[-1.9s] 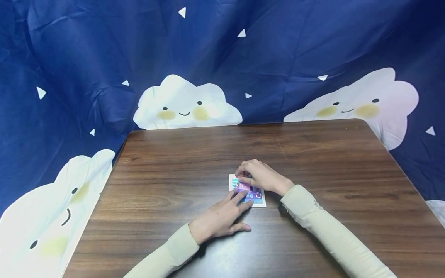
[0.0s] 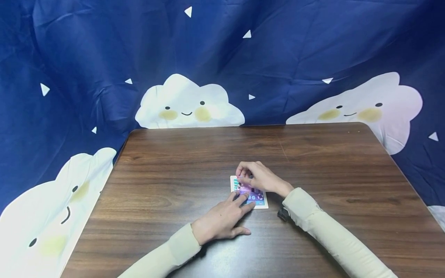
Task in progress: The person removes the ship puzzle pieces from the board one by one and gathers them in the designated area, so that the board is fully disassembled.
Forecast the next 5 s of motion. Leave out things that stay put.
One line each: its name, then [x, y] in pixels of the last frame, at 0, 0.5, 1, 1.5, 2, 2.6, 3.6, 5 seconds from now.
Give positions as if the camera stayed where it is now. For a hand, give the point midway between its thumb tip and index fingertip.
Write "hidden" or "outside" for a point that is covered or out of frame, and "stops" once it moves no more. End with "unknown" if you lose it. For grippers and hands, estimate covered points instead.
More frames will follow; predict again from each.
teal striped corner puzzle piece: [237, 182] [248, 175] [263, 169] [269, 171] [269, 172] hidden [270, 171] [270, 171]
right hand: [243, 178] [253, 173] [269, 167] [275, 168] [275, 168] [261, 169] [246, 180] [248, 183]

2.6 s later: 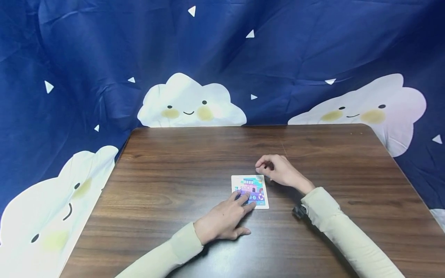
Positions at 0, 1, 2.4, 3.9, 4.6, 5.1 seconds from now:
blue ship-cabin puzzle piece: [248, 181] [246, 181] [248, 180] [282, 169] [286, 172] [287, 173]
right hand: [263, 169] [247, 180] [249, 183] [286, 167] [291, 171] [292, 170]

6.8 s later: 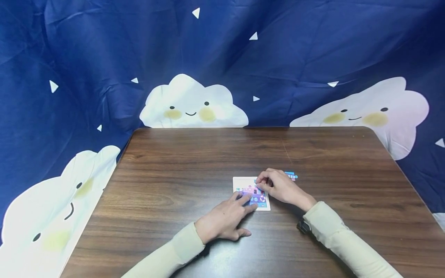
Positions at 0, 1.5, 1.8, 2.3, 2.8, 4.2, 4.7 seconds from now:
blue and white corner puzzle piece: [261, 184] [261, 184] [260, 183] [261, 182] [259, 183] [267, 178] [294, 168]
right hand: [263, 184] [261, 186] [263, 185] [264, 182] [262, 185] [269, 177] [298, 167]

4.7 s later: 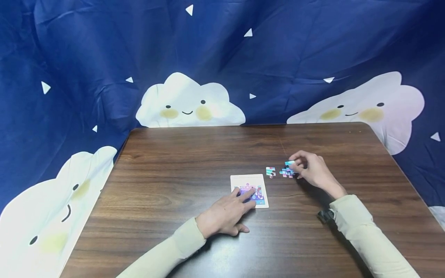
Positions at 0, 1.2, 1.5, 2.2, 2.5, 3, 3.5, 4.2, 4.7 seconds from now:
blue and white corner puzzle piece: [291, 165] [302, 172] stops
right hand: [296, 164] [303, 168] [289, 174] [268, 190] [263, 185] [249, 181] [251, 184] stops

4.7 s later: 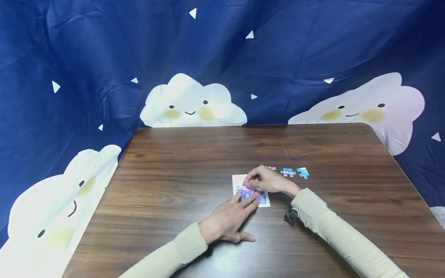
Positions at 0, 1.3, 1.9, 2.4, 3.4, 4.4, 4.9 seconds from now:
purple and teal edge puzzle piece: [241, 188] [257, 176] [273, 179] [274, 185] [273, 185] hidden hidden
right hand: [251, 185] [264, 172] [280, 175] [281, 181] [279, 179] [257, 177] [252, 180]

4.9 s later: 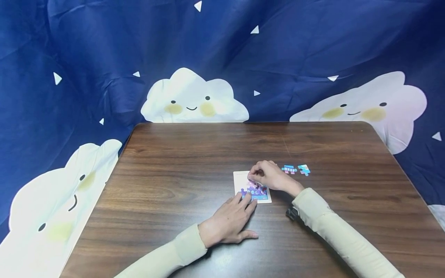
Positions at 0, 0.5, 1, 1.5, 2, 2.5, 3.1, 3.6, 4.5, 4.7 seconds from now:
pink and purple puzzle piece: [252, 186] [252, 186] [252, 186] [252, 187] [252, 187] [252, 185] [256, 178] [256, 173] [290, 178] [292, 181]
right hand: [254, 177] [255, 178] [256, 179] [256, 180] [256, 180] [256, 179] [262, 171] [265, 169] [296, 173] [297, 176]

